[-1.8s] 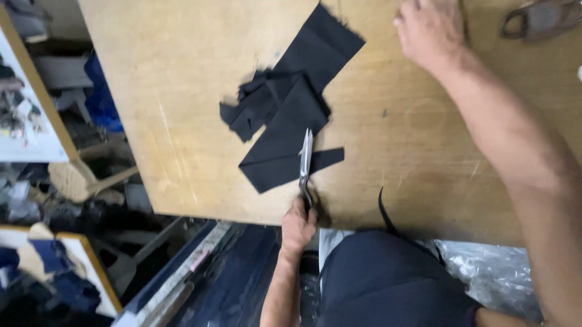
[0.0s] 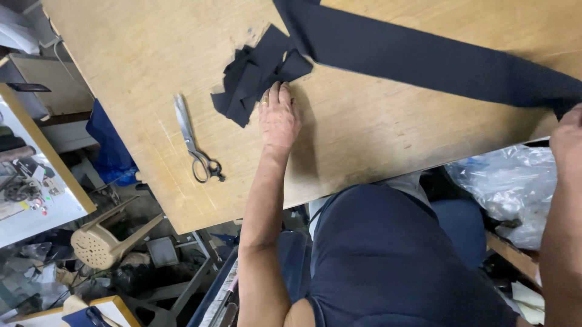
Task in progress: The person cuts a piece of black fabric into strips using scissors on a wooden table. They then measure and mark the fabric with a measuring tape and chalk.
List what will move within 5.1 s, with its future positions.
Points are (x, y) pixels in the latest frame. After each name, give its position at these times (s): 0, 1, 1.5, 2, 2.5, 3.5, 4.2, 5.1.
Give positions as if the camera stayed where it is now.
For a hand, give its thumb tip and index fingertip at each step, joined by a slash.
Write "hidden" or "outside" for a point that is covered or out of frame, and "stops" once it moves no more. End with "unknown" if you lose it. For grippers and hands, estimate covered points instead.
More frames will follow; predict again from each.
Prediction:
long black fabric strip: (418, 59) (430, 37) (439, 46) (411, 73) (418, 79) (404, 91) (376, 33) (349, 92)
bunch of black fabric scraps: (255, 76) (290, 2) outside outside hidden hidden hidden hidden
left hand: (293, 103)/(285, 84) (293, 26)/(288, 24) outside (357, 57)/(350, 28) (329, 76)/(326, 54) (269, 114)/(272, 100) (185, 112)/(182, 108) (212, 169)/(200, 163)
right hand: (575, 124)/(581, 105) (530, 97)/(536, 82) (504, 94)/(515, 96) outside outside (519, 68)/(536, 53) outside (439, 94)/(444, 94)

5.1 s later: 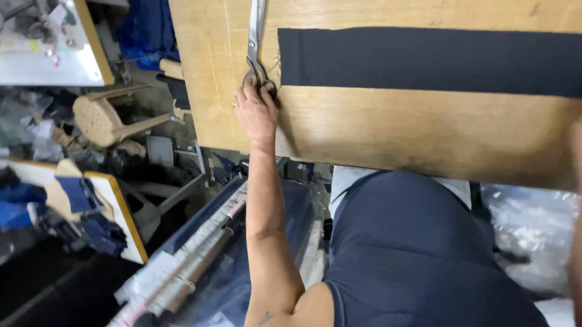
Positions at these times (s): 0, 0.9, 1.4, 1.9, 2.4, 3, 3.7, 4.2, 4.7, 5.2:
metal tailor's scissors: (254, 50) (270, 137) (272, 117) (272, 113) (271, 102) (270, 80) (221, 33) outside stops
long black fabric strip: (455, 60) (399, 59) (396, 60) (397, 58) (399, 58) (403, 58) (405, 58) (412, 60) (424, 73) (408, 67)
thin frayed black fabric sliver: hidden hidden hidden hidden (248, 46) (248, 46) (212, 26) (226, 82) (236, 126) (240, 121)
left hand: (263, 91)/(252, 79) (270, 174)/(269, 170) (275, 154)/(278, 155) (275, 149)/(282, 148) (275, 139)/(283, 136) (275, 123)/(281, 121) (230, 70)/(233, 72) outside (279, 112)/(260, 87) (271, 93)/(251, 67)
right hand: (571, 105)/(574, 106) (288, 68)/(290, 38) (285, 67)/(288, 39) (283, 66)/(287, 40) (284, 67)/(286, 38) (284, 69)/(287, 39) (282, 69)/(285, 37) (320, 75)/(337, 47) (309, 89)/(331, 61) (504, 77)/(553, 56)

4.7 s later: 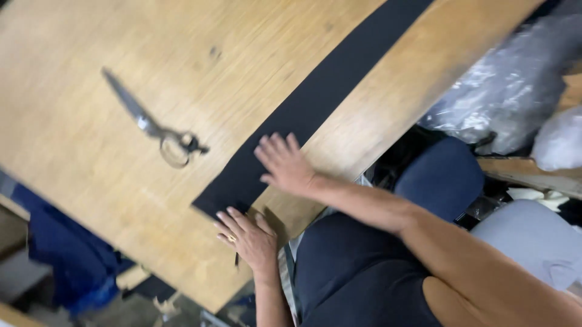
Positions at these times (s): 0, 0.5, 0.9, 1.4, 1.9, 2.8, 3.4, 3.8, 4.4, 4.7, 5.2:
long black fabric strip: (318, 98) (302, 106) (313, 96) (316, 93) (318, 101) stops
yellow and white measuring tape: hidden hidden hidden hidden outside outside outside outside (365, 7) (365, 7) outside
left hand: (257, 213)/(226, 211) (238, 206)/(205, 204) (294, 156)/(264, 150) (345, 122)/(318, 113) (414, 54)/(396, 35) (419, 45)/(402, 25) (406, 81)/(394, 57) (369, 151)/(355, 135) (371, 153)/(355, 143) (379, 148)/(359, 141) (390, 137)/(374, 127)
right hand: (262, 176)/(258, 146) (363, 59)/(373, 29) (415, 15)/outside outside outside outside unknown

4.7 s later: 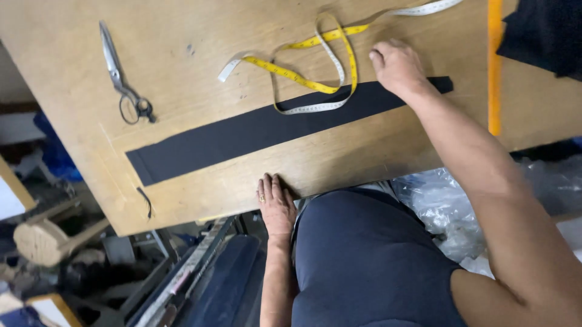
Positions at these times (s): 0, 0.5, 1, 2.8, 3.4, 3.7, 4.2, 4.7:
yellow and white measuring tape: (314, 73) (324, 67) (341, 63) (364, 121) (225, 180) (197, 166) (184, 168) (181, 167)
left hand: (286, 191)/(275, 176) (298, 187)/(291, 172) (297, 184)/(290, 168) (254, 175)/(267, 163) (180, 187)/(186, 180) (162, 201)/(146, 198) (176, 188)/(157, 181) (176, 180)/(156, 175)
right hand: (373, 53)/(375, 54) (364, 52)/(361, 53) outside/(463, 14) unknown

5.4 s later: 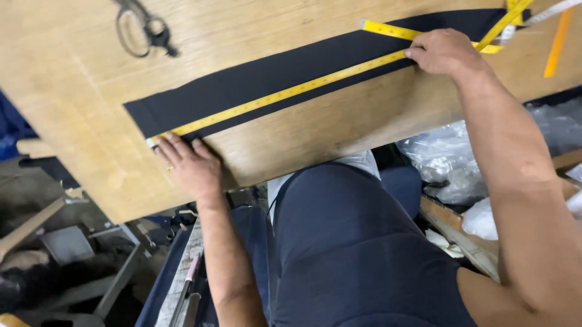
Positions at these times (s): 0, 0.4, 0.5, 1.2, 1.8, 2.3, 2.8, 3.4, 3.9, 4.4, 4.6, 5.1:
yellow and white measuring tape: (364, 67) (379, 64) (378, 64) (402, 58) (404, 59) (371, 69) (371, 65) (395, 54) stops
white tailor's chalk: hidden hidden hidden hidden hidden hidden hidden hidden hidden hidden (435, 39) (393, 64)
left hand: (196, 140)/(167, 134) (193, 139)/(167, 135) (191, 139)/(168, 135) (386, 65)/(375, 75) (381, 72)/(376, 73) (236, 136)/(208, 134) (200, 128)/(177, 124) (379, 63)/(370, 69) (374, 67)/(361, 75) (377, 64)/(365, 70) stops

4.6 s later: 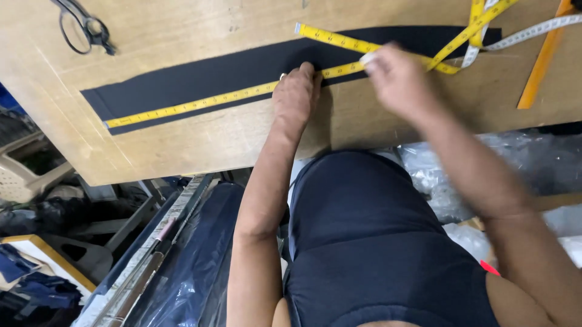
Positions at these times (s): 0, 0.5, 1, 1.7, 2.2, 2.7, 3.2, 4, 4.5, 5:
yellow and white measuring tape: (341, 70) (343, 69) (340, 67) (358, 67) (351, 64) (347, 79) (353, 166) (352, 153) (328, 109) (329, 116)
white tailor's chalk: (367, 59) (332, 78) (341, 76) (390, 22) stops
right hand: (370, 65)/(370, 66) (333, 81)/(342, 87) (340, 77)/(352, 86) (352, 92)/(357, 76) (363, 72)/(369, 41) (376, 105)/(377, 96) (400, 184)/(403, 177) (334, 120)/(325, 109) (347, 131)/(344, 134) (334, 129)/(329, 134)

